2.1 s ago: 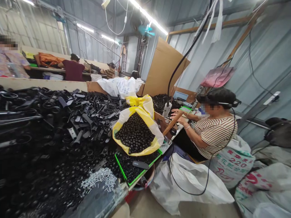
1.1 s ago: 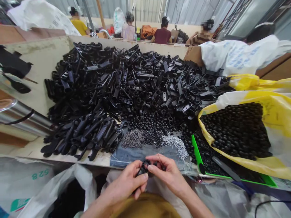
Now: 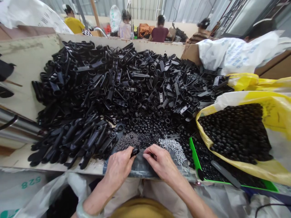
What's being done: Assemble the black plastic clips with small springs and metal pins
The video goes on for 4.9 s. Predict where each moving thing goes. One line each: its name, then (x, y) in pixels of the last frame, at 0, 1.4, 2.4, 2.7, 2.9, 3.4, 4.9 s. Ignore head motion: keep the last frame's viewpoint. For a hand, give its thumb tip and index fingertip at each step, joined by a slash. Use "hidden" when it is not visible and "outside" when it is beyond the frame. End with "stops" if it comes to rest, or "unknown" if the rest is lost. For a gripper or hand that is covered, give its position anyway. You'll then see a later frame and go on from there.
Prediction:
black plastic clip body with ring end: (135, 152) (126, 161) (132, 163) (137, 167) (141, 171) (142, 171) (136, 163)
left hand: (131, 155)/(134, 155) (138, 158)/(136, 165) (143, 162)/(140, 169) (148, 162)/(142, 169) (148, 168)/(148, 166) (151, 178)/(151, 170) (139, 164)/(141, 163)
right hand: (146, 155)/(144, 158) (152, 149)/(151, 153) (145, 165)/(143, 167) (148, 166)/(147, 167) (152, 164)/(151, 163) (149, 167)/(147, 165) (147, 171)/(139, 167)

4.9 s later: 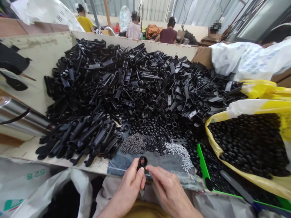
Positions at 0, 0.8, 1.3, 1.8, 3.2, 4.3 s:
black plastic clip body with ring end: (142, 165) (139, 166) hidden hidden (139, 159) (147, 163)
flat black plastic clip lever: hidden hidden hidden hidden (158, 158) (147, 164)
right hand: (153, 174)/(144, 169) (151, 180)/(144, 172) (187, 134)/(186, 131) (200, 126)/(194, 127) (161, 164)/(156, 156) (154, 167)/(152, 162)

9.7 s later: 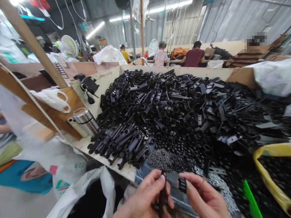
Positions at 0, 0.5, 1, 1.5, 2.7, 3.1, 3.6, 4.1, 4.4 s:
black plastic clip body with ring end: (162, 191) (166, 193) (168, 202) (171, 207) (161, 196) (161, 197) (157, 166) (163, 166) (162, 168)
small black plastic ring insert: (182, 185) (172, 190) (172, 201) (174, 206) (166, 192) (166, 192) hidden hidden hidden
left hand: (166, 174)/(166, 178) (168, 200)/(174, 190) (167, 210)/(170, 192) (174, 216)/(174, 199) (168, 201)/(166, 193) (168, 197)/(167, 192) (159, 166)/(160, 171) (159, 167)/(161, 170) (159, 168)/(162, 169)
right hand: (182, 182)/(177, 177) (179, 191)/(172, 188) (184, 205)/(172, 198) (179, 205)/(172, 193) (168, 195)/(162, 184) (169, 195)/(163, 182) (173, 169)/(169, 172) (174, 170)/(171, 173) (182, 183)/(178, 187)

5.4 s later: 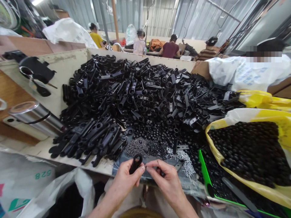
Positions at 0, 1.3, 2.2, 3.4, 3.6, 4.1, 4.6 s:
black plastic clip body with ring end: (135, 164) (137, 166) (142, 172) (141, 164) stops
left hand: (146, 164)/(143, 169) (149, 164)/(146, 169) (149, 175)/(151, 169) (143, 166)/(146, 169) (144, 164)/(146, 167) (142, 165)/(144, 163) (142, 166)/(143, 165)
right hand: (148, 167)/(146, 169) (149, 168)/(148, 169) (156, 167)/(154, 167) (150, 173)/(144, 168) (155, 172)/(147, 170) (154, 174)/(143, 170) (150, 177)/(144, 172)

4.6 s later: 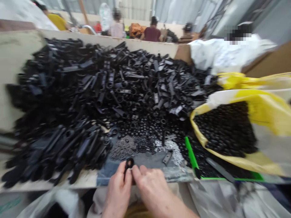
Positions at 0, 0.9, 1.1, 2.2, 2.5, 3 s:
black plastic clip body with ring end: (129, 166) (129, 171) (126, 169) (123, 160) (125, 157) (141, 170)
flat black plastic clip lever: (167, 158) (165, 159) (141, 184) (126, 165) (126, 161) (140, 172)
left hand: (130, 168)/(132, 165) (134, 172)/(133, 156) (136, 170)/(130, 156) (128, 162)/(129, 155) (129, 160)/(129, 153) (139, 178)/(142, 185)
right hand: (141, 176)/(133, 172) (171, 158)/(169, 162) (143, 181)/(143, 188) (135, 177)/(129, 168) (134, 175)/(128, 167) (137, 174)/(139, 173)

